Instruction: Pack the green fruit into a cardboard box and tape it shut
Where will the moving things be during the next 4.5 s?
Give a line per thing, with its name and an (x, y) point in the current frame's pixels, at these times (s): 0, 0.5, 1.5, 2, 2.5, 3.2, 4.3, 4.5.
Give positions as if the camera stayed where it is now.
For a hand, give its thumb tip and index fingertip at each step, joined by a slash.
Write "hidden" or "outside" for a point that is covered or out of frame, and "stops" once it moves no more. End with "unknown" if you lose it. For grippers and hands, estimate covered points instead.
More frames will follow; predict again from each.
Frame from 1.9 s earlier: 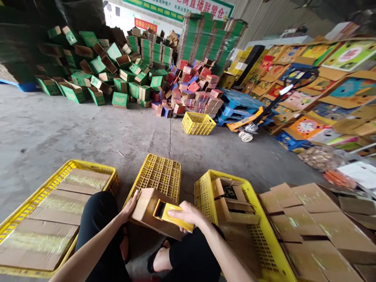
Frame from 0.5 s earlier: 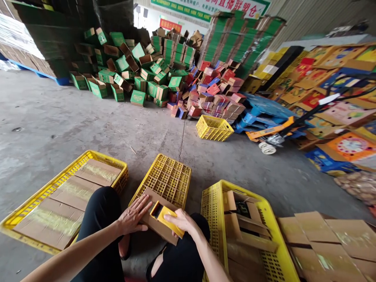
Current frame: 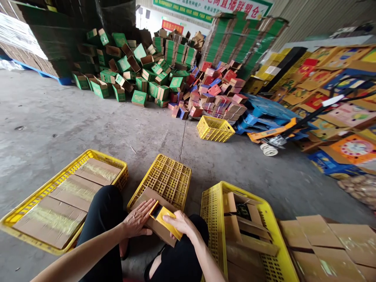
yellow tape dispenser: (167, 221) (172, 224) (176, 228) (177, 228) (183, 234) (189, 240) (200, 252) (199, 252)
left hand: (152, 235)/(156, 205) (153, 236)/(158, 207) (156, 240)/(162, 211) (159, 244)/(165, 212) (163, 249)/(169, 216) (163, 253)/(171, 218) (170, 263)/(180, 228) (173, 265)/(184, 233)
right hand: (164, 216)/(167, 224) (169, 220)/(173, 229) (173, 222)/(178, 234) (174, 224)/(178, 236) (179, 228)/(184, 241) (187, 235)/(192, 247) (195, 247)/(202, 258) (195, 246)/(202, 259)

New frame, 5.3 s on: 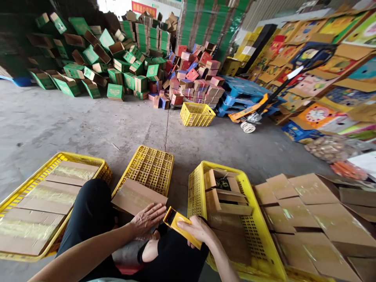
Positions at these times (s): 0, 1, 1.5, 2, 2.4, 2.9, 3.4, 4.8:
small brown cardboard box: (139, 202) (138, 204) (137, 205) (149, 215) (132, 204) (131, 202) (136, 202) (133, 200)
yellow tape dispenser: (183, 226) (177, 223) (173, 226) (178, 229) (151, 206) (148, 205) (147, 208) (161, 212)
left hand: (158, 237)/(168, 213) (145, 204)/(145, 187) (123, 181)/(122, 192) (128, 190)/(133, 198) (123, 188)/(133, 183) (123, 222)/(133, 190) (127, 206)/(136, 191) (129, 231)/(145, 197)
right hand: (177, 223)/(186, 234) (170, 219)/(179, 229) (169, 221)/(177, 232) (170, 226)/(184, 241) (145, 203)/(157, 213) (143, 200)/(152, 210) (143, 204)/(152, 214) (156, 208)/(168, 216)

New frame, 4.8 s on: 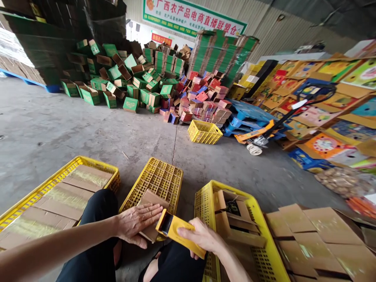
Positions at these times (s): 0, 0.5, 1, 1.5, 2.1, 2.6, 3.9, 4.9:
small brown cardboard box: (150, 216) (149, 217) (150, 215) (151, 217) (151, 216) (151, 216) (150, 220) (151, 224)
yellow tape dispenser: (180, 233) (185, 238) (185, 238) (195, 247) (195, 250) (193, 248) (185, 239) (152, 213)
left hand: (146, 250)/(163, 214) (147, 248)/(163, 217) (150, 253)/(168, 219) (150, 252)/(170, 223) (154, 262)/(175, 229) (154, 256)/(173, 227) (142, 193)/(149, 200) unknown
right hand: (177, 228)/(186, 238) (182, 232)/(189, 239) (182, 235)/(190, 245) (191, 242)/(198, 251) (195, 246)/(202, 255) (186, 243)/(196, 254) (178, 234)/(187, 245) (149, 212)/(154, 219)

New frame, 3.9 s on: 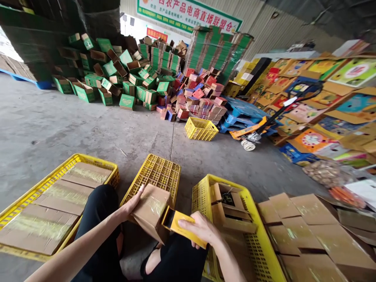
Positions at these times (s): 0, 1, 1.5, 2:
yellow tape dispenser: (184, 226) (153, 205) (152, 213) (152, 212)
right hand: (178, 221)/(187, 230) (151, 203)/(155, 210) (150, 211)/(154, 218) (150, 209)/(155, 216)

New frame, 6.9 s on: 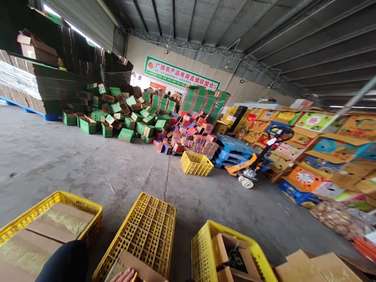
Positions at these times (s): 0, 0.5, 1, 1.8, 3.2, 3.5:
small brown cardboard box: hidden (134, 280) outside outside (134, 281) (135, 281)

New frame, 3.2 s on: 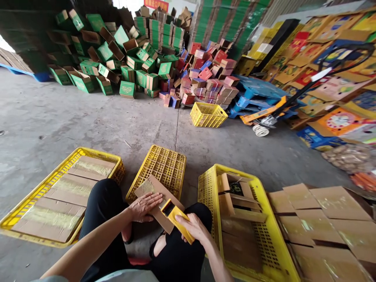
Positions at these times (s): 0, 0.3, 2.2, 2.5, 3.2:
small brown cardboard box: (159, 203) (159, 203) (153, 194) stops
yellow tape dispenser: (177, 219) (178, 220) hidden (171, 213) hidden

